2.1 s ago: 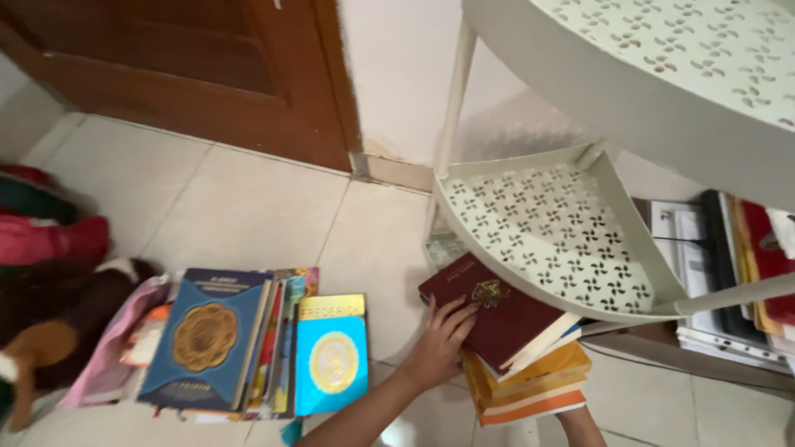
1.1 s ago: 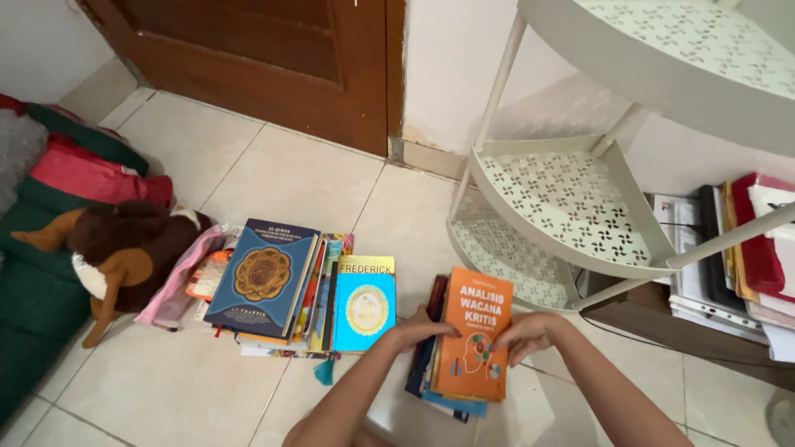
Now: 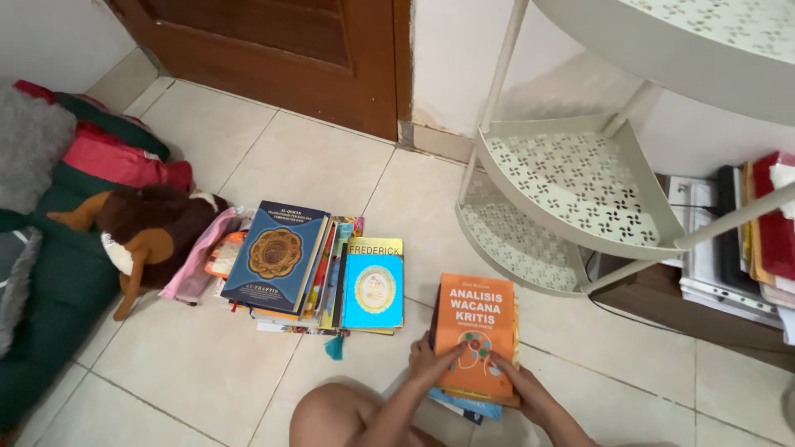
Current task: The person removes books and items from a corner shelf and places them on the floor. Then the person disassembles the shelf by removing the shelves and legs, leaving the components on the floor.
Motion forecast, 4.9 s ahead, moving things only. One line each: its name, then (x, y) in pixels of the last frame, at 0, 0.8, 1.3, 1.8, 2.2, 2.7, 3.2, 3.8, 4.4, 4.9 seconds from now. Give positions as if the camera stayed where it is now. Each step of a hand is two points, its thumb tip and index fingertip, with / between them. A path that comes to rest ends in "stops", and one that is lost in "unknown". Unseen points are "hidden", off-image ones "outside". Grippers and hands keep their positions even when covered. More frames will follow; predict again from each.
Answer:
stack of books with orange cover: (475, 340) (484, 365) (489, 365) (488, 363) (491, 365) (501, 367) (492, 350) (360, 282) (375, 276) (387, 288)
pale green corner shelf rack: (571, 192) (571, 192) (571, 192) (571, 192) (571, 192) (571, 192) (571, 192) (571, 192) (571, 192) (552, 210)
pale green perforated shelf tray: (683, 43) (683, 43) (683, 43) (683, 43) (683, 43) (683, 43) (683, 43) (683, 43) (683, 43) (655, 68)
pale plastic shelf pole: (503, 65) (503, 65) (503, 65) (503, 65) (503, 65) (503, 65) (503, 65) (503, 65) (503, 65) (512, 87)
pale plastic shelf pole: (739, 217) (739, 217) (739, 217) (739, 217) (739, 217) (739, 217) (739, 217) (739, 217) (739, 217) (696, 249)
left hand: (464, 348)/(423, 331) (435, 350)/(429, 368) (454, 356)/(437, 373) (466, 359)/(440, 372) (470, 362)/(438, 371) (479, 363)/(460, 373) (476, 378)/(467, 368) (345, 299)/(336, 297) (365, 289)/(323, 269) (557, 341)/(537, 300)
right hand: (496, 354)/(490, 360) (530, 378)/(502, 393) (537, 381)/(513, 389) (518, 385)/(507, 381) (523, 374)/(507, 386) (530, 382)/(512, 392) (519, 371)/(514, 361) (382, 294)/(375, 292) (569, 299)/(577, 282) (575, 307)/(577, 296)

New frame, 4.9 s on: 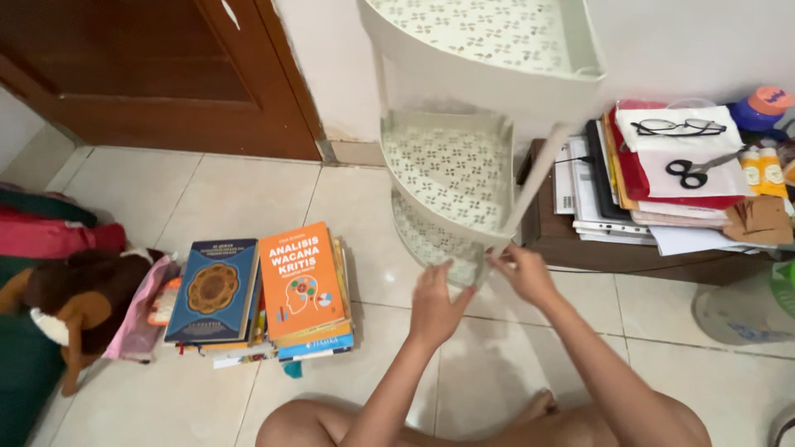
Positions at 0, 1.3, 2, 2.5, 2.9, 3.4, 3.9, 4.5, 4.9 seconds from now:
pale green corner shelf rack: (450, 180) (460, 181) (454, 159) (442, 141) (448, 147) (446, 170) (436, 182) (429, 181) (436, 182)
pale green perforated shelf tray: (484, 43) (505, 60) (486, 30) outside (484, 4) (450, 33) (457, 46) stops
pale plastic shelf pole: hidden (570, 129) (558, 94) (556, 77) (556, 77) (547, 123) (517, 177) (503, 173) (557, 133)
pale plastic shelf pole: (380, 81) hidden hidden (562, 90) stops
pale plastic shelf pole: (534, 184) (486, 254) (435, 182) (428, 133) (430, 145) (351, 87) stops
left hand: (472, 293)/(450, 261) (481, 239)/(465, 229) (465, 223)/(456, 201) (461, 217)/(453, 197) (468, 222)/(447, 187) (405, 208)/(372, 190) (501, 228)/(471, 191) (488, 232)/(467, 200) (483, 228)/(462, 199)
right hand: (493, 261)/(494, 252) (482, 205)/(463, 195) (469, 167)/(449, 194) (476, 140)/(458, 174) (472, 133)/(450, 166) (530, 122)/(550, 98) (488, 182)/(491, 203) (480, 175)/(484, 200) (524, 157)/(532, 173)

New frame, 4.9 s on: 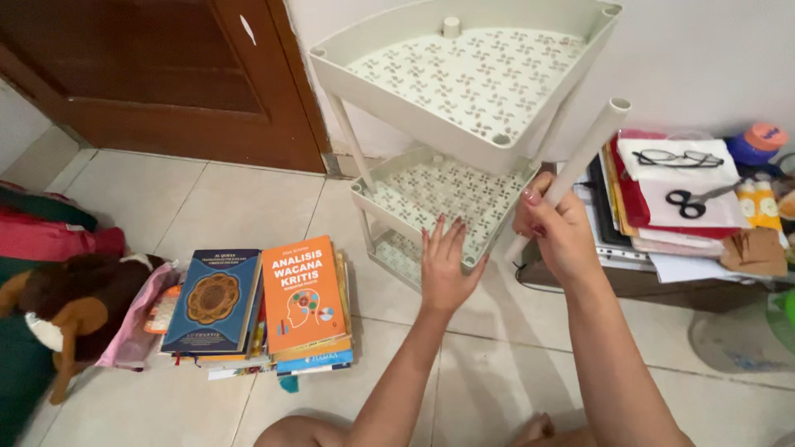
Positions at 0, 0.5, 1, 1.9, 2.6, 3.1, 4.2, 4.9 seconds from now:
pale green corner shelf rack: (437, 209) (455, 209) (451, 207) (426, 227) (430, 214) (431, 205) (443, 233) (443, 233)
pale green perforated shelf tray: (466, 81) (466, 81) (466, 81) (434, 98) (458, 81) (486, 44) (464, 167) (384, 271)
pale plastic shelf pole: (569, 178) (517, 276) (469, 366) stops
pale plastic shelf pole: (555, 124) (555, 124) (555, 124) (527, 224) (514, 224) (541, 195) (597, 262) (518, 302)
left hand: (483, 258)/(463, 228) (450, 262)/(431, 221) (462, 260)/(461, 235) (501, 271)/(483, 242) (498, 273)/(488, 245) (494, 271)/(483, 244) (428, 237)/(437, 192) (376, 326)/(357, 293)
right hand: (529, 192)/(536, 208) (494, 326)/(490, 307) (523, 264)/(538, 250) (507, 200)/(512, 231) (500, 223)/(497, 241) (546, 204)/(515, 227) (608, 265)/(588, 291) (536, 311)/(549, 327)

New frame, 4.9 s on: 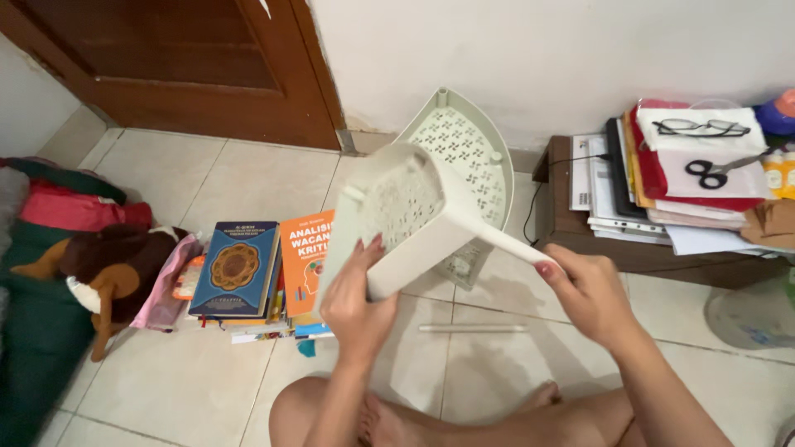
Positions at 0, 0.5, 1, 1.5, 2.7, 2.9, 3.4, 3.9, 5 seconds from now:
pale green corner shelf rack: (462, 174) (462, 174) (442, 183) (461, 177) (484, 166) stops
pale green perforated shelf tray: (395, 221) (347, 267) (340, 282) (375, 285) (445, 299) (455, 303) (459, 310) stops
pale plastic shelf pole: (472, 328) (472, 328) (472, 328) (472, 328) (472, 328) (517, 334) (588, 343) (470, 318) (471, 357)
pale plastic shelf pole: (522, 251) (476, 320) (468, 319) (468, 319) (468, 319) (504, 324) (584, 334) (468, 312) (470, 347)
left hand: (388, 276)/(371, 243) (363, 307)/(333, 300) (353, 325)/(323, 315) (374, 330)/(347, 312) (434, 336)/(421, 310) (438, 344)/(431, 315) (456, 347)/(460, 339) (454, 360)/(455, 352) (405, 231)/(384, 198)
right hand: (540, 264)/(553, 281) (475, 328)/(469, 317) (443, 306)/(439, 288) (474, 270)/(475, 263) (514, 278)/(515, 273) (467, 340)/(461, 300) (585, 343)/(581, 336) (485, 327)/(483, 316) (416, 220)/(413, 211)

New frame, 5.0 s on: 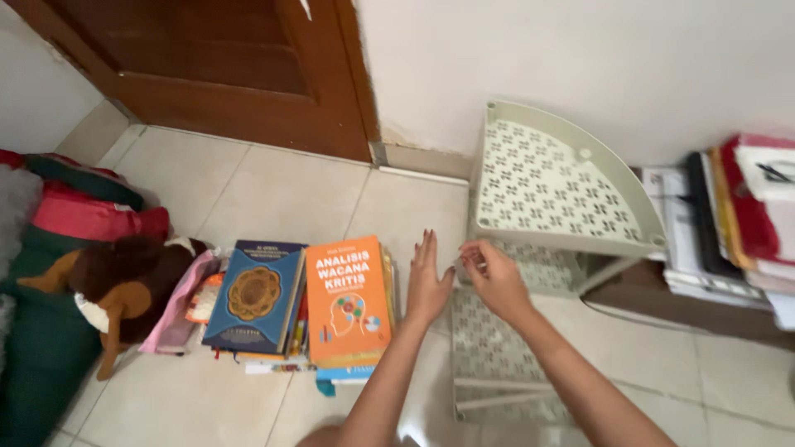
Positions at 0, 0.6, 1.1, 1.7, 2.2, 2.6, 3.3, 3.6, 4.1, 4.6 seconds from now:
pale green corner shelf rack: (553, 199) (553, 199) (553, 199) (553, 199) (553, 199) (553, 199) (542, 207) (529, 205) (520, 225) (530, 239)
pale plastic shelf pole: (425, 175) (429, 171) (410, 183) (505, 320) (525, 405) (534, 413) (510, 411) stops
left hand: (453, 269)/(430, 230) (416, 196)/(417, 185) (404, 189)/(406, 183) (474, 312)/(485, 303) (519, 420)/(509, 376) (544, 443)/(535, 390) (532, 409)/(523, 365) (551, 350)/(529, 308) (568, 347)/(552, 333) (564, 364)/(546, 333)
right hand: (469, 262)/(466, 251) (442, 193)/(450, 177) (422, 198)/(429, 194) (528, 337)/(524, 320) (526, 406)/(525, 373) (553, 394)/(558, 363) (558, 310)/(562, 304) (557, 311)/(560, 303) (561, 294)/(552, 298) (566, 277)/(553, 308)

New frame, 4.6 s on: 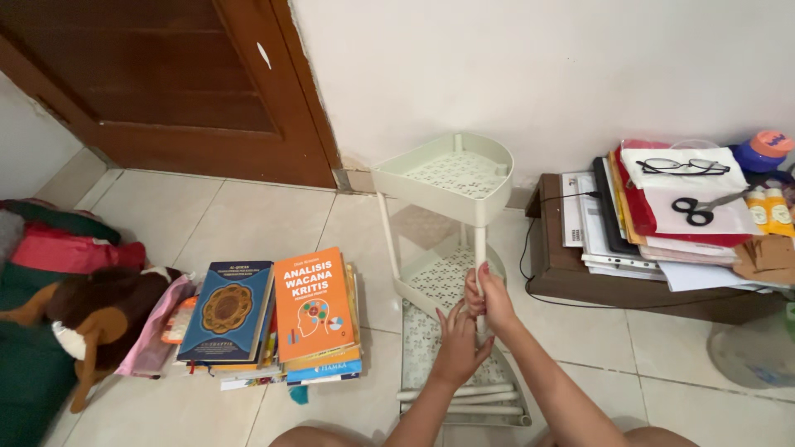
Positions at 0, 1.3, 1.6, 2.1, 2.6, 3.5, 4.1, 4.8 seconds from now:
pale green corner shelf rack: (447, 230) (472, 241) (479, 236) (465, 231) (438, 233) (451, 231) (436, 238) (416, 228)
left hand: (494, 341)/(478, 316) (428, 286)/(382, 277) (414, 279)/(409, 277) (415, 298)/(409, 298) (439, 319)/(419, 288) (418, 305)/(423, 294) (427, 314)/(403, 305) (419, 314)/(390, 303)
right hand: (485, 263)/(478, 290) (520, 268)/(522, 296) (544, 253)/(548, 278) (430, 258)/(451, 242) (426, 250)/(416, 264) (442, 274)/(439, 296) (497, 259)/(479, 291) (503, 246)/(481, 281)

